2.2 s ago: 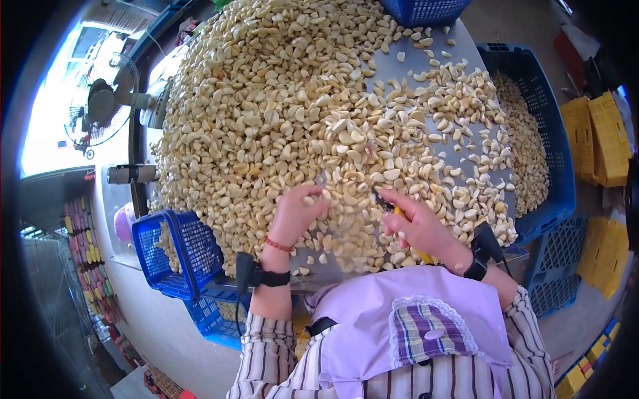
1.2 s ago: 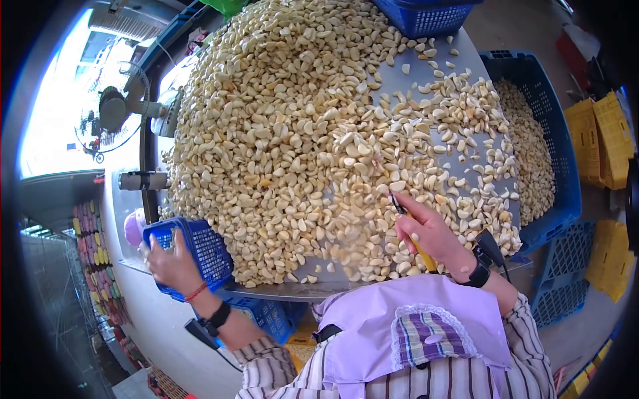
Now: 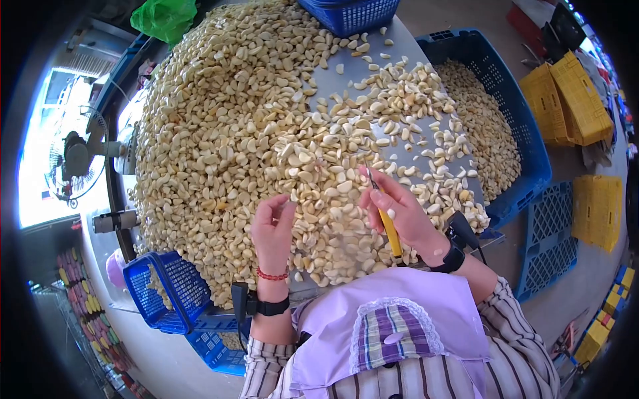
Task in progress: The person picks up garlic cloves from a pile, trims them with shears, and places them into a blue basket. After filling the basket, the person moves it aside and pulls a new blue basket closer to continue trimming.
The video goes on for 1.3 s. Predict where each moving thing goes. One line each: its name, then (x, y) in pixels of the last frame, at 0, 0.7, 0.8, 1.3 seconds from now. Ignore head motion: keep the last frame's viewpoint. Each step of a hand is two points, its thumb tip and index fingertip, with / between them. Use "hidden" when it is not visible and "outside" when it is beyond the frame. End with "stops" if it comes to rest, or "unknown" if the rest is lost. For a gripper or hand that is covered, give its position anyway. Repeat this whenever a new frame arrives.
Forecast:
yellow-handled trimming knife: (385, 217) (388, 228) (388, 232) (389, 225)
left hand: (296, 207)/(290, 197) (327, 219)/(330, 202) (321, 221)/(327, 203) (343, 213)/(334, 215)

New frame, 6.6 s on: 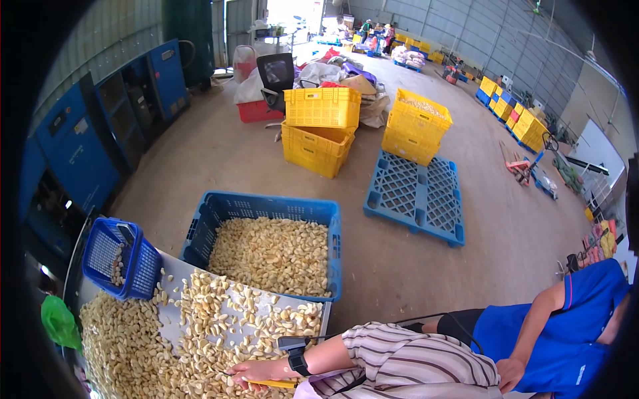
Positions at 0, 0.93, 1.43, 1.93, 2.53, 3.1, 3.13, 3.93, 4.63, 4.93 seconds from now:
yellow-handled trimming knife: (262, 381) (262, 381) (260, 380) (264, 381) (262, 380) (264, 387) (264, 387) (253, 378) (235, 387) (245, 373)
right hand: (234, 377)/(228, 376) (235, 377)/(230, 373) (234, 377)/(229, 371) (234, 378)/(227, 371) (235, 376)/(228, 371) (239, 387)/(226, 380) (239, 387)/(226, 380) (232, 376)/(226, 370) (232, 396)/(217, 388) (226, 370)/(218, 363)

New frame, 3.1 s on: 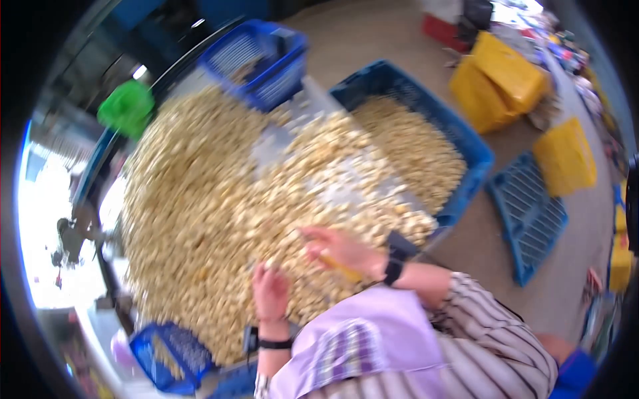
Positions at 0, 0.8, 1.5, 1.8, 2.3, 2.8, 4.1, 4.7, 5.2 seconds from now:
yellow-handled trimming knife: (334, 264) (331, 248) (307, 245) (329, 238) (307, 242) (329, 234) (334, 230) (319, 233) (325, 256)
small handful of peeled garlic cloves: hidden hidden hidden hidden hidden hidden (257, 216) (287, 229) (280, 242)
left hand: (272, 270)/(267, 265) (248, 274)/(252, 265) (278, 257)/(280, 249) (253, 230)/(249, 222) (280, 248)/(277, 246) (256, 188)/(248, 184) (255, 212)/(260, 206) (294, 234)/(283, 226) (283, 251)/(272, 248)
right hand: (310, 248)/(299, 232) (311, 232)/(305, 221) (295, 253)/(282, 235) (311, 222)/(304, 210) (297, 249)/(284, 227) (312, 214)/(303, 204) (319, 211)/(312, 195) (309, 239)/(299, 211) (304, 245)/(291, 226)

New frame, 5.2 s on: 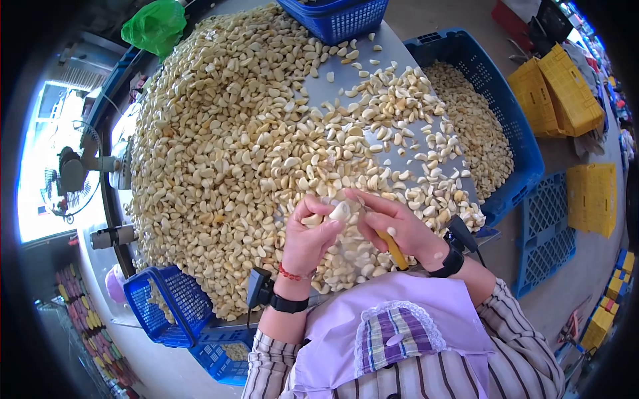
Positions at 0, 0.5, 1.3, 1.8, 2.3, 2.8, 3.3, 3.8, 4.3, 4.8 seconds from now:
yellow-handled trimming knife: (385, 238) (391, 233) (408, 216) (371, 231) (408, 216) (395, 229) (370, 222) (373, 223) (376, 229) (394, 218)
small handful of peeled garlic cloves: (336, 212) (290, 246) (315, 226) (328, 214) (319, 221) (308, 228) (326, 204) (339, 227) (328, 215) (278, 198)
left hand: (339, 224)/(323, 218) (285, 252)/(277, 233) (333, 199)/(329, 185) (341, 226)/(332, 219) (339, 197)/(334, 191) (302, 219)/(308, 222) (317, 199)/(323, 203) (339, 216)/(347, 216) (343, 224)/(339, 223) (265, 191)/(268, 187)
right hand: (365, 220)/(349, 190) (371, 206)/(358, 182) (398, 180)/(388, 164) (358, 235)/(344, 205) (397, 187)/(385, 166) (375, 209)/(361, 192) (356, 230)/(347, 195) (362, 229)/(345, 195) (366, 238)/(348, 202) (380, 195)/(363, 173)

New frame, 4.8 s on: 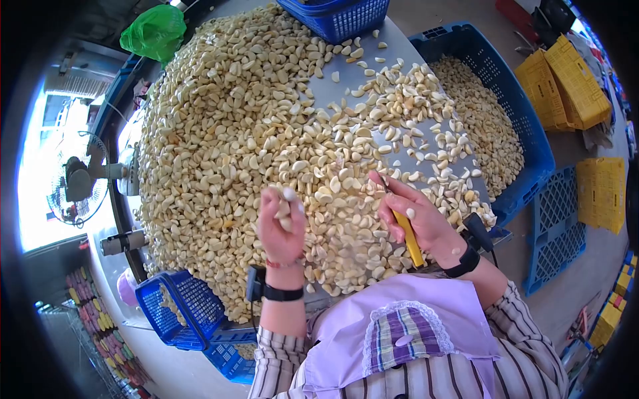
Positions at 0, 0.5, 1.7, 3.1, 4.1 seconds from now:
yellow-handled trimming knife: (403, 223) (385, 220) (374, 233) (413, 223) (381, 253)
small handful of peeled garlic cloves: (286, 205) (326, 185) (332, 226) (306, 226) (326, 237)
left hand: (272, 199)/(276, 195) (326, 192)/(326, 187) (334, 230)/(337, 235) (297, 233)/(308, 221) (341, 236)/(334, 228)
right hand: (390, 200)/(372, 178) (372, 225)/(366, 187) (363, 240)/(347, 202) (400, 200)/(389, 170) (361, 245)/(347, 219)

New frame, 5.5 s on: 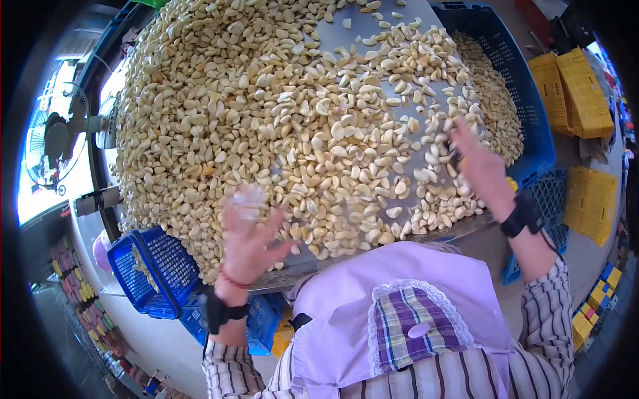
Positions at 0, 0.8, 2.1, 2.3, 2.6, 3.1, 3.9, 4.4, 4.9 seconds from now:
yellow-handled trimming knife: (484, 172) (502, 182) (480, 179) (486, 178) (484, 181) (449, 187) (487, 173) (484, 172) (491, 174)
left hand: (286, 234)/(277, 205) (365, 210)/(353, 207) (393, 168)/(385, 164) (398, 196)/(389, 192) (400, 142)/(393, 134) (401, 166)/(403, 153) (383, 84)/(385, 78) (409, 131)/(408, 129) (432, 129)/(422, 124)
right hand: (469, 160)/(456, 134) (510, 137)/(494, 131) (494, 134)/(467, 125) (501, 134)/(473, 124) (497, 138)/(470, 131) (429, 190)/(422, 140) (497, 133)/(477, 115) (493, 129)/(473, 114) (505, 130)/(487, 117)

